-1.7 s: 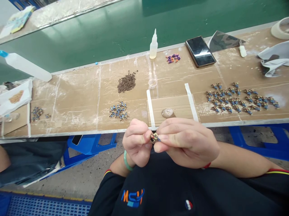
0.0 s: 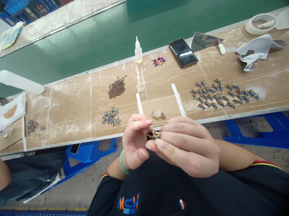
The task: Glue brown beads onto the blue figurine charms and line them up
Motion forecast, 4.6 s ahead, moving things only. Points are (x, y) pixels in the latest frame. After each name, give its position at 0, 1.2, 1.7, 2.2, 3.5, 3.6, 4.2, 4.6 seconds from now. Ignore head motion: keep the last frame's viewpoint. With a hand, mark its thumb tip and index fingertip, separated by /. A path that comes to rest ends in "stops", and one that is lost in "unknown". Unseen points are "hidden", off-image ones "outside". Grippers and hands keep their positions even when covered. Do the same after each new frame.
blue and gold figurine charm: (155, 134) (159, 136) (165, 125) (193, 98) (188, 98) stops
blue and gold figurine charm: hidden hidden hidden hidden (117, 122) (117, 122) (123, 117) (137, 117)
right hand: (148, 141)/(156, 152) (158, 143)/(159, 148) (164, 136)/(167, 140) (197, 101)/(195, 101) (182, 107)/(184, 105) (182, 107)/(183, 105) (185, 106)/(184, 106) (187, 106)/(188, 106)

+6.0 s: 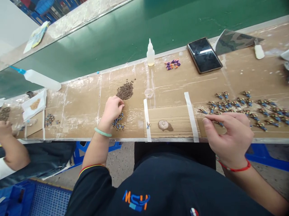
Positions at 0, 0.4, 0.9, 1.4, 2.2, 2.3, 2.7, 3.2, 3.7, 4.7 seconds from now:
thin wooden toothpick: (202, 116) (198, 112) hidden hidden hidden hidden hidden hidden (149, 111) (149, 90)
small brown bead: hidden (125, 105) (139, 125) hidden hidden hidden hidden hidden hidden hidden
left hand: (123, 105)/(124, 107) (125, 106)/(123, 108) (142, 124)/(140, 125) unknown
right hand: (205, 119)/(204, 119) (200, 115)/(199, 116) (145, 129)/(143, 132) (150, 129)/(147, 136) (154, 129)/(153, 114) (151, 134)/(148, 116) (153, 122)/(153, 115) (154, 119)/(151, 125) (157, 111)/(153, 112) (147, 87)/(150, 83)

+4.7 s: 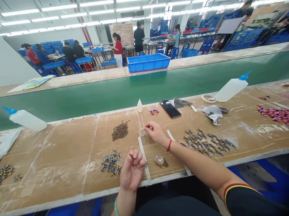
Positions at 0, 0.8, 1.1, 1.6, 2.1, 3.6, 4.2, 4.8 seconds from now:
thin wooden toothpick: (143, 129) (163, 156) (164, 157) (158, 167) (157, 169) (168, 158) (163, 169) (168, 166)
small brown bead: hidden hidden hidden (150, 168) (151, 170) (155, 169) (156, 171) (156, 171)
left hand: (129, 155)/(132, 156) (142, 166)/(141, 168) (145, 165)/(144, 167) (152, 168)/(149, 170) (153, 171)/(150, 171) (158, 168)/(155, 171) (159, 170)/(156, 172) (159, 170)/(157, 174)
right hand: (142, 126)/(143, 124) (164, 155)/(165, 158) (163, 155)/(165, 158) (166, 166)/(166, 169) (163, 168)/(164, 171) (168, 157)/(172, 161) (166, 167)/(169, 172) (172, 166)/(173, 168)

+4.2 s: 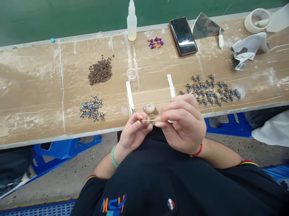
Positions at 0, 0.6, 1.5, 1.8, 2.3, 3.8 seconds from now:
blue and gold figurine charm: (133, 111) (133, 111) (133, 111) (133, 111) hidden (134, 149)
thin wooden toothpick: (150, 121) (159, 118) (134, 68) hidden hidden hidden
small brown bead: (141, 121) (141, 121) (108, 119) (101, 120) (98, 128) (126, 161)
left hand: (144, 121)/(141, 121) (145, 120)/(142, 123) (105, 118)/(110, 121) (97, 120)/(103, 121) (93, 130)/(102, 128) (128, 171)/(126, 159)
right hand: (156, 119)/(158, 124) (167, 118)/(166, 120) (139, 64)/(138, 64) (134, 105)/(137, 108) (128, 113)/(128, 118) (138, 167)/(138, 179)

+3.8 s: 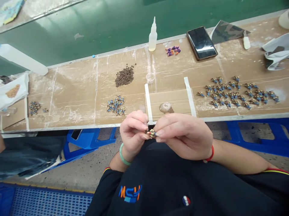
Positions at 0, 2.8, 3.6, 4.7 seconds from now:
blue and gold figurine charm: (152, 134) (159, 136) (164, 132) (164, 138)
left hand: (150, 137)/(147, 133) (160, 148)/(159, 135) (161, 143)/(160, 119) (168, 161)/(172, 138)
right hand: (157, 139)/(158, 143) (166, 140)/(168, 150) (171, 142)/(169, 147) (173, 149)/(173, 160)

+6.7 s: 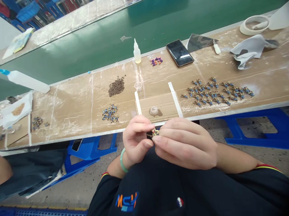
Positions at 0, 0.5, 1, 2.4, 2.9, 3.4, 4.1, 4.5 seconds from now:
blue and gold figurine charm: (155, 133) (160, 136) (170, 130) hidden hidden hidden hidden hidden
blue and gold figurine charm: hidden hidden hidden hidden hidden (122, 117) (149, 112) (152, 112)
left hand: (149, 146)/(155, 128) (157, 148)/(164, 133) (164, 142)/(168, 126) (96, 118)/(95, 119) (114, 122)/(113, 123) (123, 115)/(121, 116) (150, 106)/(148, 114) (154, 113)/(151, 114)
right hand: (155, 142)/(155, 145) (162, 148)/(160, 149) (170, 140)/(167, 145) unknown

